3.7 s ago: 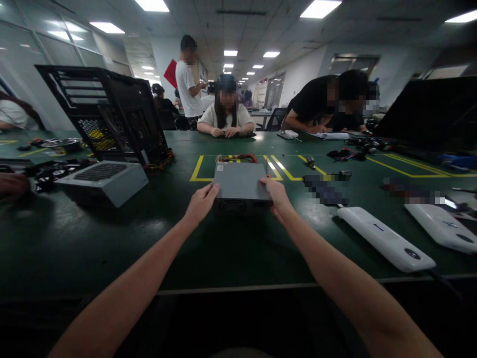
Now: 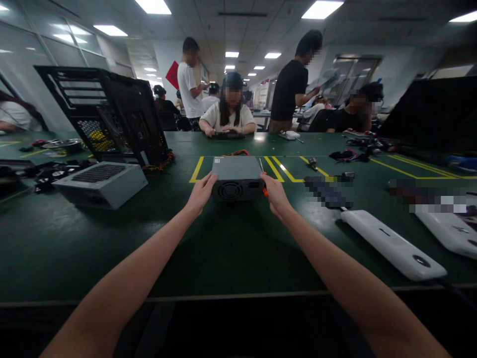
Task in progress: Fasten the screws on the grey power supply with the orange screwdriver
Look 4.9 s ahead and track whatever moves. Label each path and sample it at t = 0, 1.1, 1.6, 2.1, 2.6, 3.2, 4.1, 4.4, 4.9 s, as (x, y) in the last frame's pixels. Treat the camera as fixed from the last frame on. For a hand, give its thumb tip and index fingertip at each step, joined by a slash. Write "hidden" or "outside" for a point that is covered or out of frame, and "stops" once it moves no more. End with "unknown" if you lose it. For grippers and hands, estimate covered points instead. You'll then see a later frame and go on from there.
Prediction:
orange and black screwdriver: (265, 187) (289, 218) (274, 254) (277, 265) (278, 270) (274, 271) (274, 237) (275, 233) (289, 233)
small metal screw: hidden hidden (236, 212) (237, 220) (238, 224) (237, 229) (255, 199) (260, 195) (277, 193)
left hand: (217, 177)/(219, 174) (227, 217)/(233, 217) (233, 211)/(232, 210) (237, 222)/(235, 218) (237, 228)/(237, 223) (237, 232)/(236, 228) (239, 223)/(242, 209) (241, 210)/(244, 208) (260, 193)/(258, 194)
right hand: (261, 176)/(256, 181) (288, 230)/(291, 208) (275, 264)/(270, 247) (282, 280)/(276, 260) (280, 286)/(273, 266) (276, 283)/(269, 265) (275, 238)/(274, 233) (276, 234)/(276, 228) (291, 235)/(288, 229)

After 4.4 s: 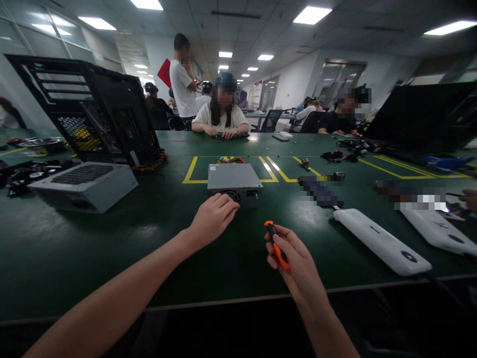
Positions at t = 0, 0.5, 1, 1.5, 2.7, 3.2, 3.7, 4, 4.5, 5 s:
orange and black screwdriver: (272, 234) (286, 233) (286, 234) (284, 234) (260, 230) (252, 231) (250, 233) (246, 234) stops
small metal screw: (256, 195) (273, 193) (274, 194) (270, 195) (246, 195) (245, 195) hidden hidden hidden hidden
left hand: (237, 210)/(240, 208) (256, 193)/(254, 194) (259, 191)/(256, 193) (237, 191)/(241, 185) (232, 199)/(238, 186) (231, 199)/(237, 187) (225, 201)/(229, 190) (225, 201)/(228, 191) (226, 200)/(229, 189) (239, 203)/(241, 203)
right hand: (273, 234)/(272, 229) (288, 236)/(284, 229) (290, 237)/(286, 230) (286, 237)/(283, 230) (260, 227)/(259, 224) (253, 227)/(250, 226) (249, 229)/(247, 229) (245, 232)/(246, 232) (248, 225)/(247, 228) (255, 222)/(245, 218)

